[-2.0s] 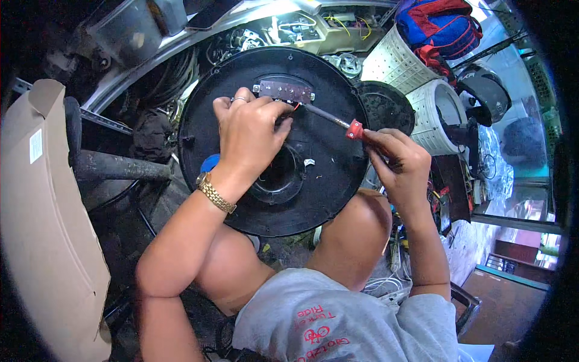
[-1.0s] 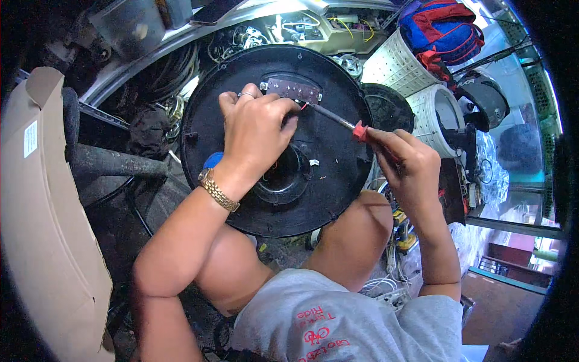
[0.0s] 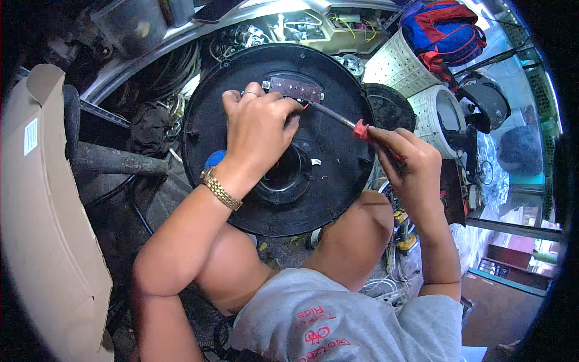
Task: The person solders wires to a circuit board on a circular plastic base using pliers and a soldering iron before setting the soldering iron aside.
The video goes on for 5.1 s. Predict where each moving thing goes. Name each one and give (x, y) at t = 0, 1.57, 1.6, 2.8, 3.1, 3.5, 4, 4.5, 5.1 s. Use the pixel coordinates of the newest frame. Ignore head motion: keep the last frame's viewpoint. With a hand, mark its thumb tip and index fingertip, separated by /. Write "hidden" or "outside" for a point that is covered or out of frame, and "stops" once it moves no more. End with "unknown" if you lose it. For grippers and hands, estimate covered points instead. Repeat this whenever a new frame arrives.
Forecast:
red-handled soldering iron: (361, 130) (362, 132) (362, 132) (363, 136) (362, 135) (365, 135) (365, 143) (392, 136) (414, 102)
right hand: (377, 152)/(372, 131) (379, 150)/(374, 131) (379, 150)/(374, 131) (378, 155)/(373, 137) (378, 153)/(374, 135) (379, 152)/(375, 135) (380, 158)/(376, 143) (404, 149)/(401, 137) (409, 109)/(399, 110)

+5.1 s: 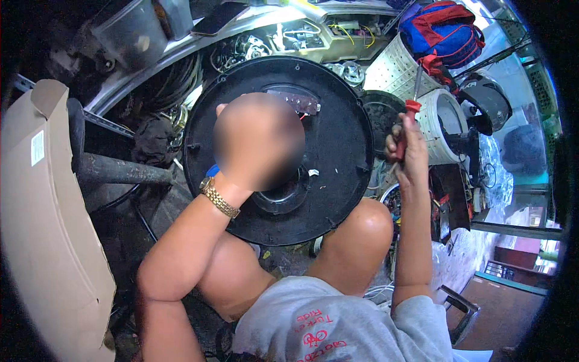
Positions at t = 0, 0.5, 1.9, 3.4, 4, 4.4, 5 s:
red-handled soldering iron: (412, 108) (401, 101) (381, 132) (361, 139) (359, 136) (361, 133) (362, 128)
right hand: (407, 115)/(398, 117) (389, 110)/(386, 110) (393, 154)/(397, 138) (382, 157)/(378, 141) (380, 163)/(376, 138) (385, 158)/(379, 136) (396, 154)/(379, 129)

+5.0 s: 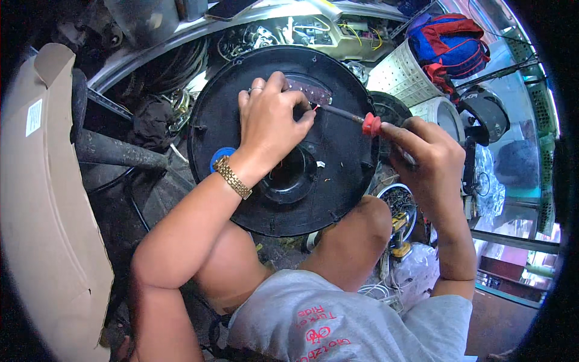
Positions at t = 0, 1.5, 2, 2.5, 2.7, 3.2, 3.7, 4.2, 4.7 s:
red-handled soldering iron: (371, 125) (414, 120) (422, 124) (393, 125) (382, 122) (376, 118) stops
left hand: (308, 115)/(298, 107) (282, 95)/(278, 89) (279, 121)/(275, 113) (289, 107)/(284, 102) (293, 106)/(288, 101) (296, 106)/(292, 102) (296, 105)/(290, 100) (297, 107)/(294, 100) (306, 118)/(298, 111)
right hand: (401, 152)/(388, 127) (421, 141)/(426, 126) (432, 142)/(436, 128) (411, 140)/(410, 122) (401, 135)/(398, 117) (396, 131)/(393, 114) stops

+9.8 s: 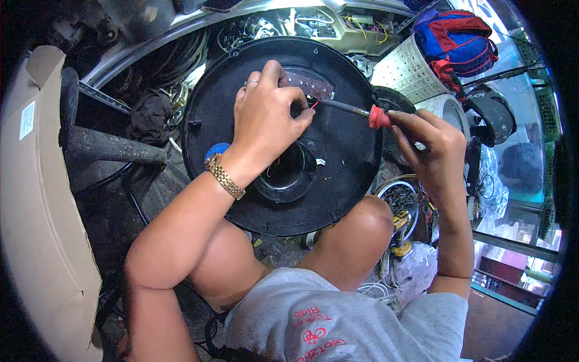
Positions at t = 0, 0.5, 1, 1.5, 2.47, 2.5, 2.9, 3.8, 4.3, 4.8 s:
red-handled soldering iron: (376, 118) (387, 108) (435, 108) (423, 115) (412, 117) (412, 117) (411, 117) (410, 117) (412, 118) (397, 134)
right hand: (395, 132)/(394, 115) (411, 122)/(407, 106) (440, 127)/(426, 125) (425, 135)/(411, 137) (415, 137)/(402, 131) (415, 137)/(402, 132) (415, 137)/(402, 134) (412, 137)/(402, 131) (414, 139)/(410, 129) (412, 152)/(414, 140)

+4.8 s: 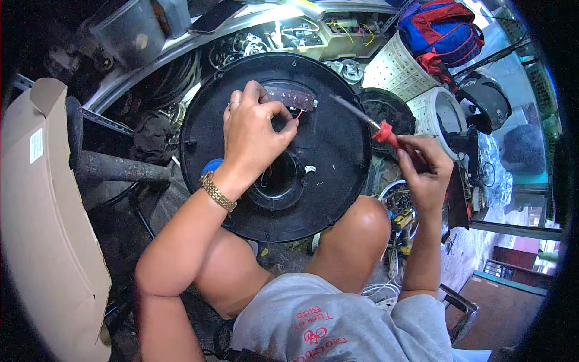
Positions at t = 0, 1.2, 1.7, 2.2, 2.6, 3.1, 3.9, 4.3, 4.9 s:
red-handled soldering iron: (384, 133) (358, 129) (357, 129) (359, 132) (359, 133) (358, 135) (375, 144) (397, 130) (354, 154)
right hand: (401, 149)/(401, 137) (379, 148)/(375, 132) (378, 147)/(375, 132) (380, 147)/(376, 134) (380, 149)/(376, 135) (377, 152)/(374, 138) (389, 160)/(391, 149) (404, 149)/(402, 138) (368, 170)/(369, 156)

